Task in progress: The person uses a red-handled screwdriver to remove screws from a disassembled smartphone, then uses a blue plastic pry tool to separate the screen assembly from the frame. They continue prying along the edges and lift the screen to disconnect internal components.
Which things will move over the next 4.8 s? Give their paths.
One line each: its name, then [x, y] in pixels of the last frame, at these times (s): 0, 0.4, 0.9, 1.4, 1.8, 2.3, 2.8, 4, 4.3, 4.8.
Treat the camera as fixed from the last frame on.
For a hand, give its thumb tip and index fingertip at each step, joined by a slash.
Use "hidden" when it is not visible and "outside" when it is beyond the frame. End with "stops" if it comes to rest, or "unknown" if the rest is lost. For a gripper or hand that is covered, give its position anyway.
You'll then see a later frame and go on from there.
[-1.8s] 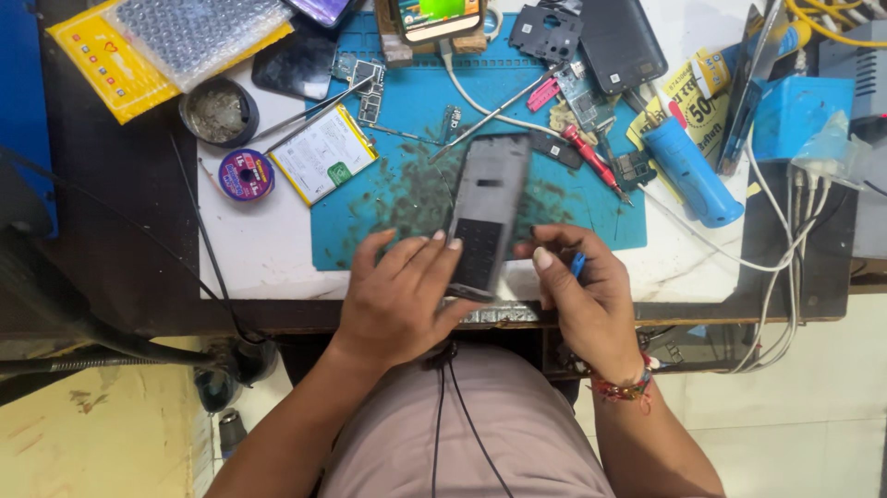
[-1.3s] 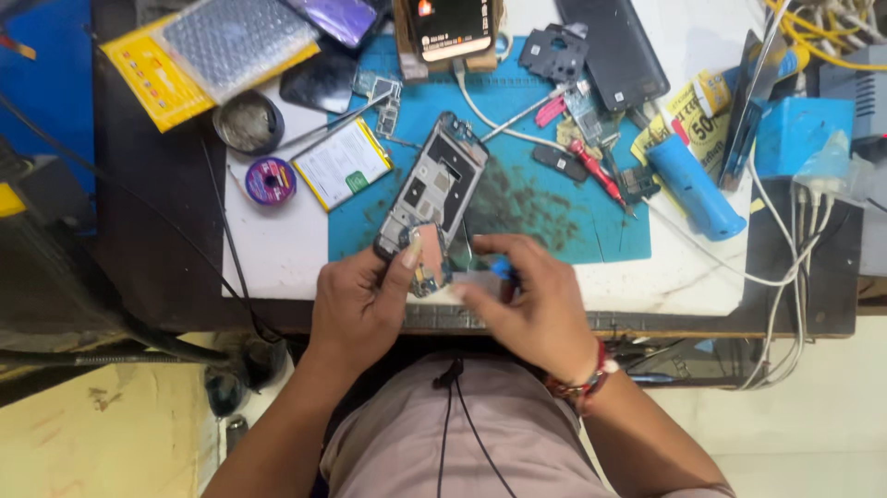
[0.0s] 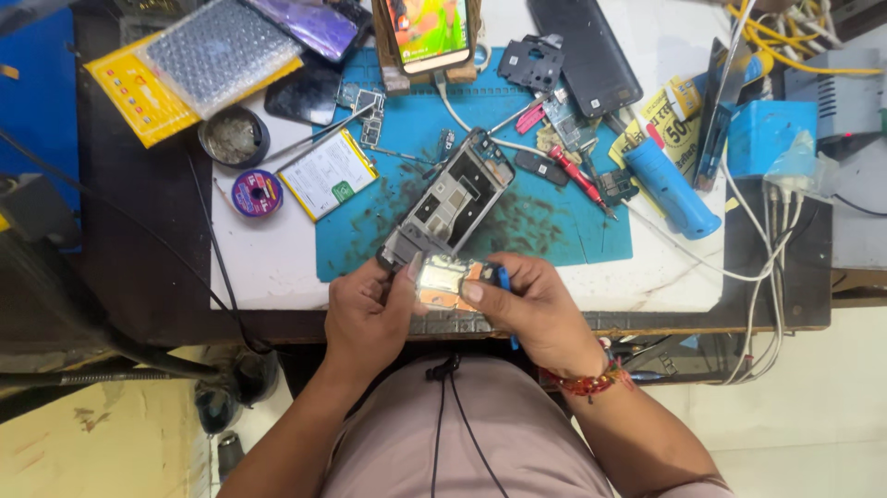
gray smartphone frame: [448, 203] [480, 247] [475, 213] [485, 238] [487, 233] stops
motherboard with copper foil: [455, 284] [574, 156] [525, 93] stops
thin blue pry tool: [506, 293] [613, 198] [625, 125] [559, 154] [512, 176] [512, 180] [511, 184] [501, 219] [496, 243] [514, 281]
left hand: [414, 270]/[422, 262] [444, 298]/[448, 293] [439, 282]/[447, 244] [475, 329]/[445, 226] [482, 317]/[451, 230] [482, 316]/[452, 231] [482, 317]/[454, 232] [479, 316]/[457, 232] [478, 317]/[456, 231] [467, 307]/[456, 231]
right hand: [472, 288]/[466, 288] [587, 169]/[583, 182] [592, 119]/[608, 88] [495, 187]/[496, 174] [488, 170]/[489, 164] [486, 173]/[490, 168] [486, 178]/[488, 172] [483, 215]/[481, 208] [478, 239]/[474, 228] [466, 281]/[462, 273]

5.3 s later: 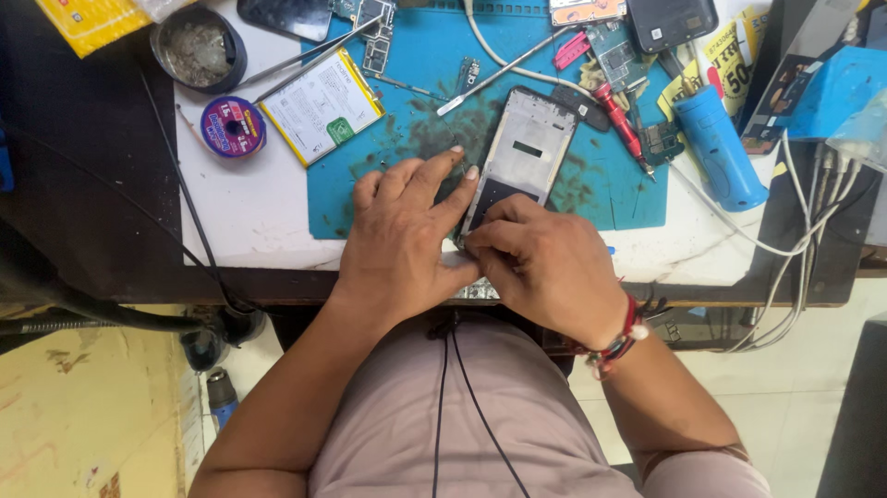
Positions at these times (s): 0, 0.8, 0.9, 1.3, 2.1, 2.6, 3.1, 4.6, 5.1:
gray smartphone frame: [517, 173] [528, 153] [530, 155] [527, 154] [534, 147] [527, 152] [531, 144] [490, 171] [490, 172]
thin blue pry tool: [541, 246] [570, 92] [571, 93] [565, 97] hidden hidden [600, 232] hidden [548, 178]
left hand: [472, 263]/[472, 177] [489, 238]/[477, 165] [489, 238]/[479, 165] [488, 236]/[480, 166] [480, 237]/[485, 164] [494, 238]/[477, 165] [478, 232]/[482, 160] [448, 225]/[396, 159] [440, 223]/[404, 164]
right hand: [480, 259]/[473, 246] [551, 83]/[550, 79] [553, 82]/[550, 82] [546, 88]/[543, 84] [488, 228]/[484, 206] [547, 87]/[542, 79] [499, 240]/[485, 210] [450, 156]/[444, 144] [430, 153]/[419, 135]

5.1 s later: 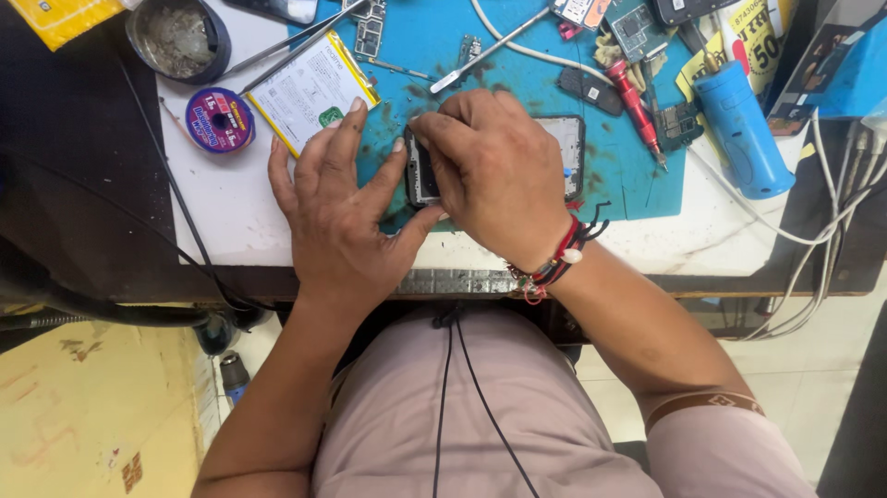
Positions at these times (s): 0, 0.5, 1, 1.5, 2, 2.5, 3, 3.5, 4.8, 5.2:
thin blue pry tool: [557, 169] [562, 168] [562, 161] [557, 187] [561, 190] [564, 179] [569, 187] [570, 196] [563, 177] [559, 181]
right hand: [429, 143]/[417, 124] [438, 159]/[419, 138] [438, 162]/[413, 137] [431, 145]/[419, 118] [431, 138]/[427, 123] [428, 145]/[424, 130] [429, 180]/[427, 169] [431, 192]/[427, 180] [429, 141]/[425, 126] [427, 137]/[425, 125]

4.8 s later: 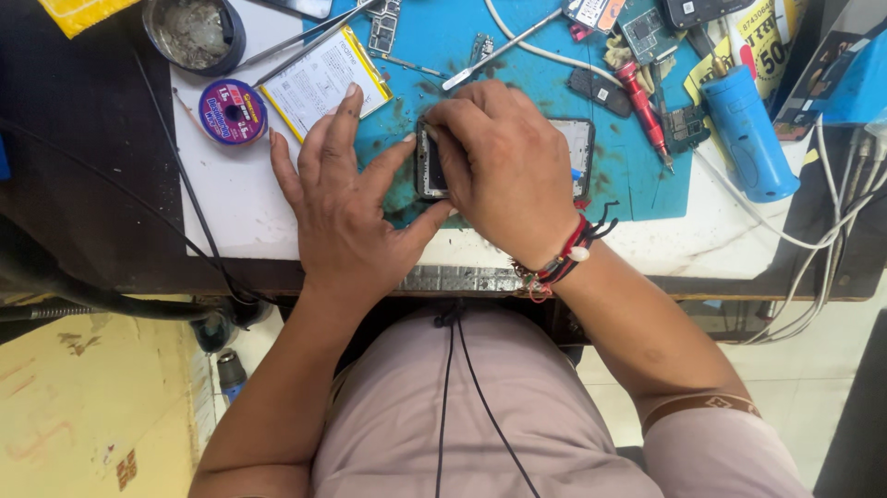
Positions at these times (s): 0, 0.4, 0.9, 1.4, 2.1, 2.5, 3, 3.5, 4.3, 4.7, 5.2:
gray smartphone frame: [504, 160] [504, 159] [505, 157] [507, 160] [512, 148] [509, 145] [486, 153] stops
thin blue pry tool: [571, 173] [567, 177] [574, 178] [569, 153] hidden hidden hidden hidden hidden [609, 125] [613, 122]
left hand: [451, 211]/[410, 146] [448, 213]/[412, 144] [443, 210]/[413, 144] [450, 214]/[417, 146] [439, 190]/[393, 154] [495, 247]/[450, 157] [507, 270]/[431, 131] [502, 255]/[433, 136] [502, 253]/[444, 137] stops
right hand: [439, 136]/[435, 121] [437, 131]/[436, 119] [447, 196]/[430, 171] [457, 214]/[428, 196] [500, 195]/[525, 115] [496, 166]/[538, 127] [512, 102]/[498, 68] [463, 83]/[460, 69] [472, 86]/[467, 80] [474, 90]/[475, 84] [474, 97]/[471, 91]

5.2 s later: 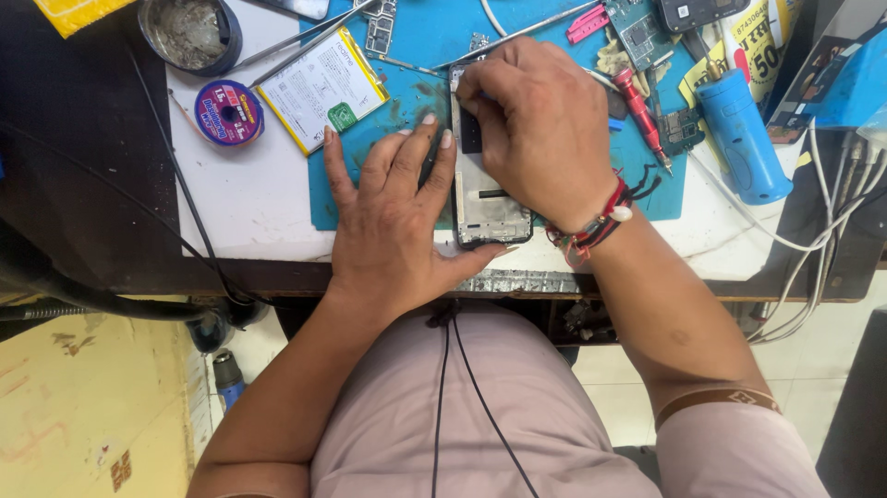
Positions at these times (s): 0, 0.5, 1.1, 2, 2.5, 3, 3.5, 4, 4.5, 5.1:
thin blue pry tool: [613, 123] [611, 134] [614, 150] [617, 172] [496, 91] [494, 88] [496, 108] [622, 153] [619, 198] [610, 184]
left hand: [501, 252]/[444, 141] [501, 252]/[444, 141] [502, 253]/[445, 140] [505, 254]/[442, 138] [502, 252]/[438, 140] [502, 252]/[440, 140] [502, 253]/[441, 143] [508, 252]/[443, 141] [494, 247]/[442, 141] [487, 240]/[447, 138]
right hand: [475, 98]/[472, 93] [483, 95]/[480, 92] [477, 108]/[476, 109] [488, 166]/[478, 159] [470, 94]/[466, 82] [469, 88]/[467, 76] [469, 114]/[466, 97] [472, 175]/[468, 159] [481, 232]/[473, 218] [480, 242]/[469, 230]

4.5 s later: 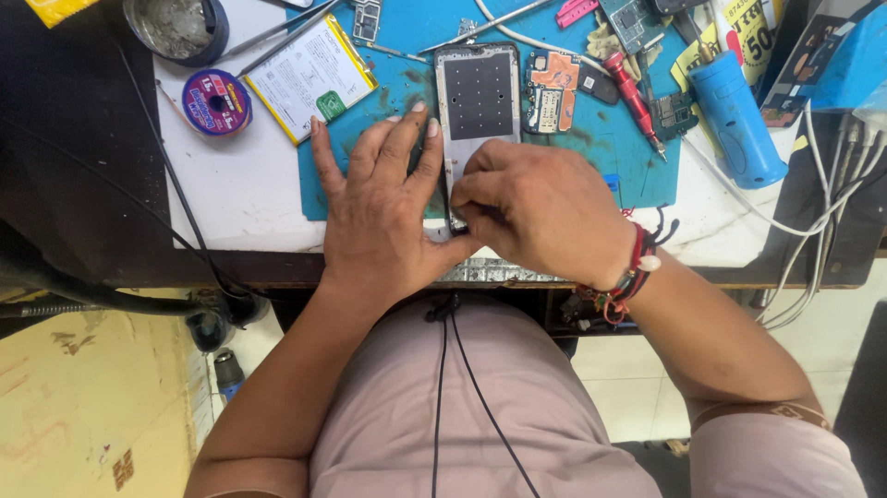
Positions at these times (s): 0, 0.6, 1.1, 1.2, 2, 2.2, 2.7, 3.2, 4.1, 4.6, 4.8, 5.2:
gray smartphone frame: [480, 138] [489, 132] [503, 113] [504, 112] [498, 121] [496, 138] [496, 167] [499, 194] [460, 121] [463, 115] stops
motherboard with copper foil: [553, 91] [553, 91] [553, 91] [553, 91] [553, 91] [553, 91] [553, 91] [557, 102] [453, 37] stops
thin blue pry tool: [607, 183] [598, 169] [595, 177] [596, 179] [576, 198] [607, 190] [652, 179] [609, 76] [577, 112] [557, 101] [540, 119] [534, 140]
left hand: [485, 237]/[429, 131] [478, 230]/[434, 128] [478, 221]/[438, 132] [476, 223]/[439, 135] [492, 249]/[454, 190] [508, 275]/[477, 220] [451, 176]/[437, 117] [446, 215]/[450, 195] [420, 182]/[416, 127] stops
right hand: [470, 222]/[462, 208] [468, 231]/[458, 219] [457, 206]/[452, 190] [455, 208]/[453, 192] [515, 190]/[558, 140] [543, 177]/[571, 129] [575, 170]/[585, 148] [555, 106]/[569, 63] [552, 100]/[559, 87] [539, 95]/[533, 85] [521, 113]/[517, 99] [510, 125]/[507, 117]

